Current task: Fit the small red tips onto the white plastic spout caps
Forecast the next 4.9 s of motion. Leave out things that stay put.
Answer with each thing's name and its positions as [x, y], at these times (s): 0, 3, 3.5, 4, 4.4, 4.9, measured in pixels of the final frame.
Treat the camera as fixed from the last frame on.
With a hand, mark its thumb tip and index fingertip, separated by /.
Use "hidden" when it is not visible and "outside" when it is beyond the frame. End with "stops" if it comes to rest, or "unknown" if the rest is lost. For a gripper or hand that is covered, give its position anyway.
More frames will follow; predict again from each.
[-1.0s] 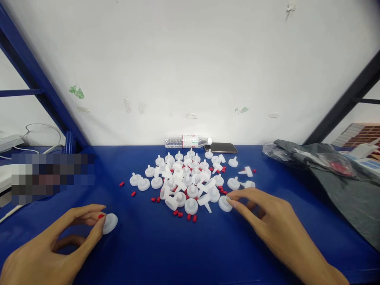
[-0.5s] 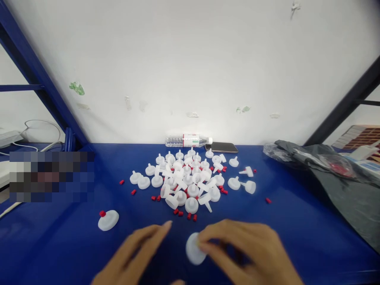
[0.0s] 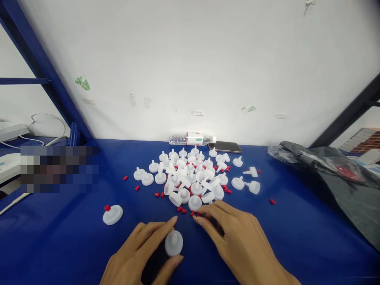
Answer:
white plastic spout cap: [174, 243] [109, 204] [98, 206] stops
white plastic spout cap: [208, 198] [214, 205] [184, 250] [176, 243] [169, 238] [167, 239]
small red tip: [198, 215] [102, 198] [95, 199] stops
small red tip: hidden [192, 214] [192, 214] [192, 215] [187, 226] [175, 230]
left hand: [178, 253]/[177, 217] [102, 202]/[97, 193] unknown
right hand: [202, 216]/[197, 215] [216, 207]/[214, 202] [189, 236]/[185, 241] [198, 216]/[191, 216] [195, 226]/[187, 229] [179, 234]/[160, 234]

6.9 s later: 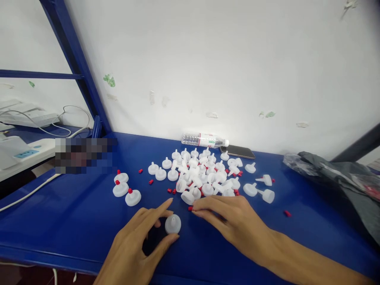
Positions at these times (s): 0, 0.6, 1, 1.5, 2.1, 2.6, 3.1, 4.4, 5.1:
white plastic spout cap: [173, 224] [173, 228] [134, 202] [130, 192] stops
white plastic spout cap: [188, 197] [188, 197] [188, 197] [178, 213] [163, 215] [164, 215] [171, 228] [145, 200] [145, 200]
white plastic spout cap: hidden hidden hidden hidden [195, 192] [195, 192] [195, 192] [177, 234] [172, 223]
small red tip: [191, 208] [174, 222] [131, 195] [127, 185] stops
small red tip: hidden hidden [186, 227] [186, 227] [183, 230] hidden hidden [143, 193] [143, 193]
left hand: [171, 229]/[170, 199] [173, 231]/[172, 198] [135, 205]/[130, 181] [161, 231]/[164, 217] [167, 220]/[166, 200] [167, 221]/[165, 201] [170, 230]/[169, 196] [179, 246]/[180, 217] [174, 229]/[178, 207]
right hand: [198, 212]/[190, 211] [177, 226]/[162, 225] [190, 197]/[188, 190] [185, 209]/[183, 206] [188, 230]/[184, 229] [219, 227]/[195, 216] [179, 223]/[164, 226] [180, 225]/[180, 225] [203, 196]/[206, 200]

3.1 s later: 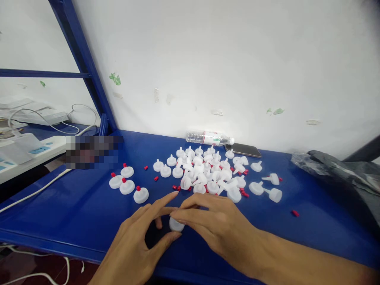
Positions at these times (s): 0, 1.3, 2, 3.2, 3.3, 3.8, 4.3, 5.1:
white plastic spout cap: [176, 223] [144, 186] stops
white plastic spout cap: [199, 189] [183, 229] [177, 218] [176, 217] [171, 214] [155, 197] stops
white plastic spout cap: hidden hidden hidden hidden hidden [223, 186] [179, 228] [181, 223]
small red tip: hidden hidden [204, 194] [177, 211] [171, 209] [153, 190] stops
left hand: [175, 226]/[174, 193] [184, 241]/[185, 213] [179, 224]/[183, 203] [175, 222]/[173, 196] [169, 218]/[166, 193] [158, 203]/[149, 177] [182, 235]/[186, 211] [183, 229]/[180, 199]
right hand: [184, 219]/[170, 221] [187, 220]/[186, 220] [208, 193]/[211, 197] [183, 220]/[179, 208] [190, 210]/[184, 195] [227, 183]/[225, 183] [197, 220]/[191, 213] [196, 216]/[191, 214]

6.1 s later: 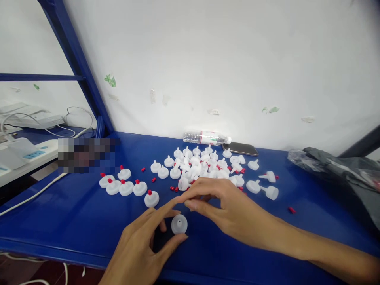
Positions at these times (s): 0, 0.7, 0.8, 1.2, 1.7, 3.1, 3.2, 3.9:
white plastic spout cap: [179, 224] [176, 223] [170, 220] [147, 201] [139, 188] stops
white plastic spout cap: [183, 184] [183, 184] [183, 184] [184, 183] [175, 218] [175, 221] [175, 221] [149, 198]
small red tip: [186, 203] [177, 218] [170, 214] [145, 194] [137, 181] stops
small red tip: hidden hidden hidden hidden hidden [177, 213] [178, 213] [147, 192]
left hand: [180, 230]/[178, 203] [178, 227]/[175, 196] [171, 224]/[169, 196] [150, 202]/[143, 181] [172, 232]/[174, 204] [177, 225]/[173, 187] [177, 224]/[173, 187] [150, 199]/[144, 173]
right hand: [187, 204]/[175, 207] [178, 228]/[167, 214] [181, 214]/[174, 197] [197, 191]/[183, 188] [189, 216]/[175, 222] [175, 217]/[171, 216] [174, 218]/[172, 218] [197, 184]/[194, 176]

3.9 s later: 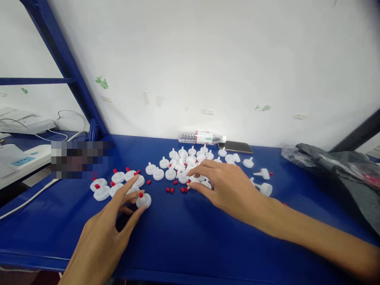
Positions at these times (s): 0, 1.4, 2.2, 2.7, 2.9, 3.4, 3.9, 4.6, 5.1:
white plastic spout cap: [143, 201] [136, 196] stops
white plastic spout cap: [196, 181] [162, 225] [168, 233] [167, 225] [164, 219] [147, 204] stops
white plastic spout cap: hidden hidden [203, 187] [203, 187] [203, 187] [205, 187] [174, 228] [168, 223] [169, 222]
small red tip: [141, 195] [132, 189] stops
small red tip: [183, 190] [185, 190] [178, 226] [166, 220] [163, 214] [145, 197] stops
small red tip: hidden hidden hidden hidden hidden hidden hidden [201, 187] [178, 220]
left hand: [144, 203]/[138, 177] [173, 229]/[168, 211] [177, 241]/[177, 221] [172, 232]/[174, 209] [166, 222]/[166, 199] [152, 209]/[144, 183] [169, 242]/[167, 208] [170, 235]/[172, 207] [170, 231]/[172, 201]
right hand: [191, 184]/[188, 177] [187, 191]/[187, 192] [172, 233]/[170, 234] [170, 231]/[161, 214] [185, 198]/[178, 190] [206, 187]/[209, 183] [178, 225]/[177, 224] [209, 186]/[207, 190] [182, 219]/[176, 227]

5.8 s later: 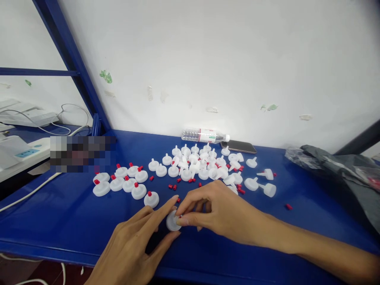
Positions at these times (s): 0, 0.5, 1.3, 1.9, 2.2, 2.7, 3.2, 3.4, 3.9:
white plastic spout cap: [173, 221] [174, 221] [188, 207] stops
white plastic spout cap: hidden hidden hidden [191, 173] [192, 173] [199, 169] [204, 164] [200, 170] [206, 168]
small red tip: [180, 217] hidden hidden [189, 200] stops
small red tip: hidden hidden [142, 167] [141, 166] [151, 155] [159, 148] [188, 155] [187, 164] [193, 153]
left hand: [176, 227]/[178, 195] [174, 228]/[180, 195] [144, 158]/[142, 159] [144, 165]/[142, 162] [153, 157]/[148, 160] [165, 153]/[160, 151] [200, 161]/[194, 155] [197, 172]/[191, 164] [196, 159]/[194, 153]
right hand: [177, 224]/[175, 223] [171, 220]/[183, 224] [183, 199]/[184, 193] [194, 183]/[198, 193] [198, 178]/[204, 189] [200, 172]/[196, 170] [201, 173]/[196, 158] [196, 181]/[190, 163] [198, 176]/[190, 159]

